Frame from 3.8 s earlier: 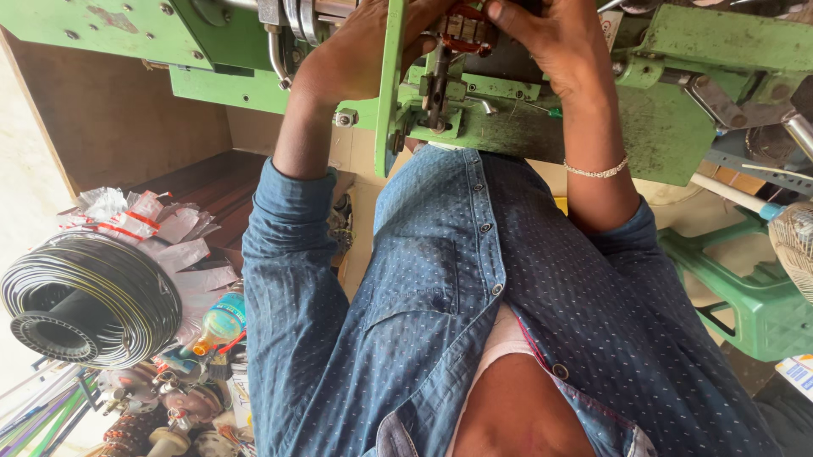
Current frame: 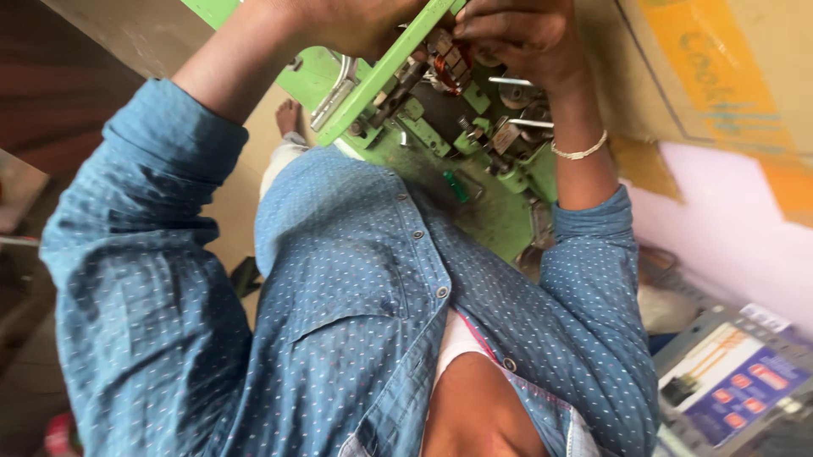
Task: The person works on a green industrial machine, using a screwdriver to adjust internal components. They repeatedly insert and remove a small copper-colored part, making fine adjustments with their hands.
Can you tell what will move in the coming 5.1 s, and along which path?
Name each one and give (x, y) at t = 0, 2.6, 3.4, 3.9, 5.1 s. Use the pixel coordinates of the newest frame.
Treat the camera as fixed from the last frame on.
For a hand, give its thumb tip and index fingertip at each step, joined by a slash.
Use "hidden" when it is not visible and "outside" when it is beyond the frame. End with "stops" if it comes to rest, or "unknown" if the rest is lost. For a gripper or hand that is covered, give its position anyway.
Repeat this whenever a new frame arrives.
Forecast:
left hand: (408, 49)/(424, 13) (416, 36)/outside unknown
right hand: (472, 42)/(468, 34) (474, 50)/(477, 40) (480, 34)/(480, 33) (504, 44)/(491, 29) (477, 42)/(489, 39)

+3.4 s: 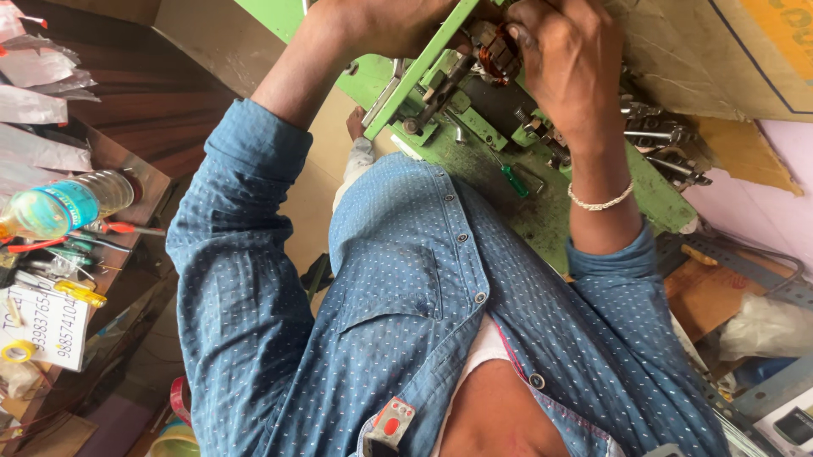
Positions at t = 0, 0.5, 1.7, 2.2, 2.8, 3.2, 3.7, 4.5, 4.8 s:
right hand: (524, 25)/(524, 23) (543, 32)/(530, 18) (520, 33)/(534, 28) (522, 43)/(528, 21) (517, 33)/(522, 32) (531, 44)/(532, 24) (517, 50)/(524, 29) (508, 35)/(514, 15) (507, 38)/(506, 27)

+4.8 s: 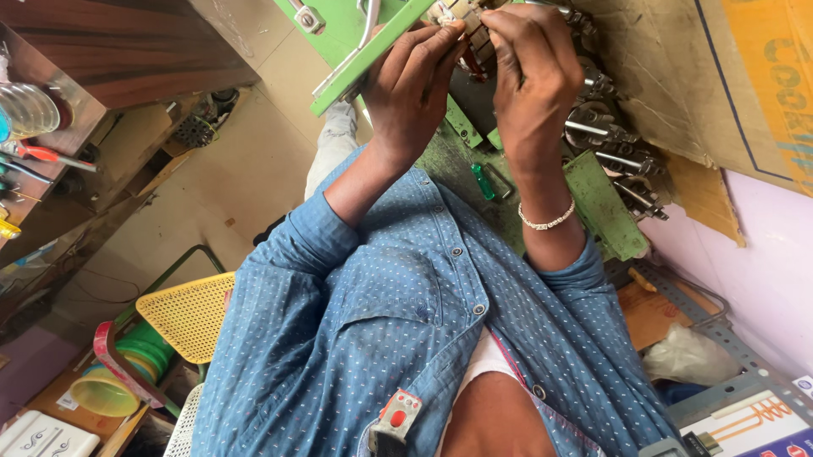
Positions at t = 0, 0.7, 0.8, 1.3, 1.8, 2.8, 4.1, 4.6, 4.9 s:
left hand: (459, 44)/(456, 24) (452, 42)/(452, 24) (456, 44)/(453, 22) (458, 56)/(444, 18) (462, 61)/(450, 51) (449, 62)/(435, 71) (449, 62)/(436, 72) (457, 67)/(447, 61) (457, 65)/(448, 58)
right hand: (492, 26)/(491, 13) (500, 34)/(503, 23) (500, 26)/(502, 16) (488, 8)/(513, 36) (491, 23)/(506, 39) (518, 30)/(506, 24) (515, 61)/(510, 27) (512, 36)/(521, 20) (495, 48)/(513, 28)

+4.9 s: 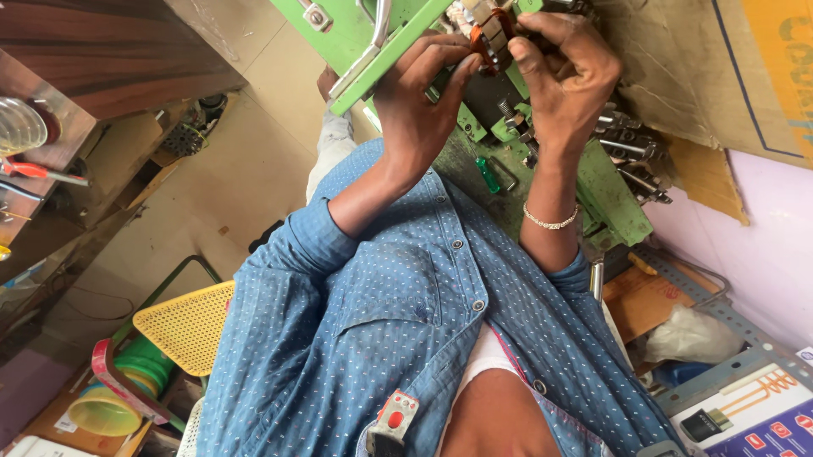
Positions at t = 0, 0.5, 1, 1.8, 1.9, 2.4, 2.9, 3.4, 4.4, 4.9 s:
copper-wound slotted motor core: (488, 30) (488, 32) (485, 27) (479, 23) (481, 22) (478, 22) (485, 33) (482, 32) (491, 49) (487, 50)
left hand: (475, 57)/(465, 49) (477, 56)/(468, 48) (474, 55)/(467, 46) (467, 54)/(463, 43) (466, 54)/(462, 42) (464, 53)/(460, 45) (469, 40)/(462, 40) (459, 38)/(454, 31) (437, 80)/(469, 43) (436, 78)/(466, 48)
right hand: (512, 38)/(528, 17) (518, 30)/(522, 22) (530, 16)/(532, 3) (503, 8)/outside (503, 13)/outside (506, 9)/outside (501, 11)/(507, 1) (500, 14)/(505, 0) (506, 14)/(522, 19) (506, 13)/(534, 27)

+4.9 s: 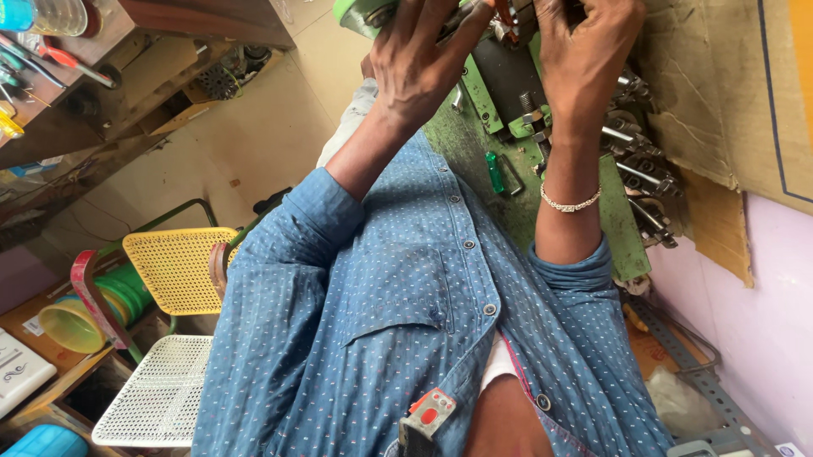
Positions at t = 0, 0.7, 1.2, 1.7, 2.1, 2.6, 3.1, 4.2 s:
copper-wound slotted motor core: (512, 15) (516, 18) (512, 11) (511, 7) (513, 10) (514, 11) (515, 11) outside
left hand: (455, 33)/(489, 0) (489, 24)/(486, 7) (487, 25)/outside (478, 22)/(486, 1) (491, 18)/(480, 12) (491, 19)/(479, 2) (491, 31)/outside (506, 40)/outside
right hand: outside/(566, 6) outside/(563, 20) outside outside outside/(552, 0) outside outside outside

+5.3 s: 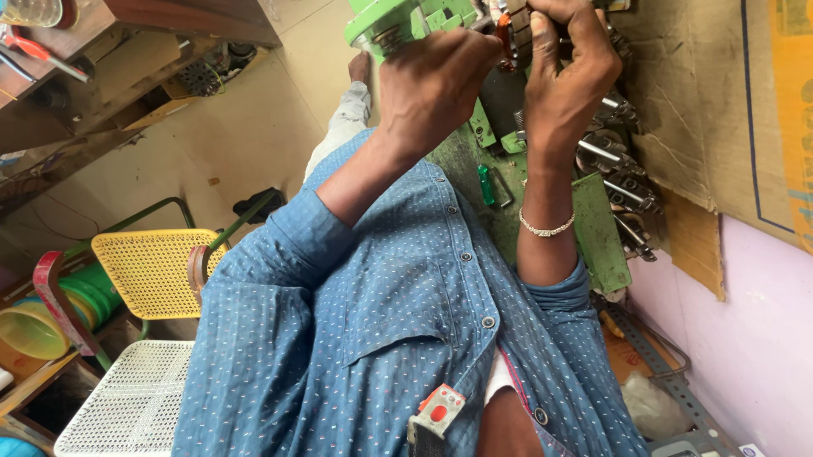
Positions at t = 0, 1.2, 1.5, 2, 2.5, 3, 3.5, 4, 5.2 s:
left hand: (491, 54)/(494, 44) (492, 53)/(481, 23) (493, 53)/(492, 25) (483, 53)/(488, 30) (472, 58)/(488, 28) (489, 54)/(481, 34) (495, 41)/(492, 28) (456, 61)/(479, 28) (497, 46)/(482, 44)
right hand: (533, 8)/(540, 6) (532, 9)/(537, 1) (535, 9)/outside (535, 11)/(536, 3) (534, 10)/(536, 3) (535, 12)/(535, 4) (539, 11)/(541, 14) (536, 10)/(537, 12) (535, 13)/(540, 23)

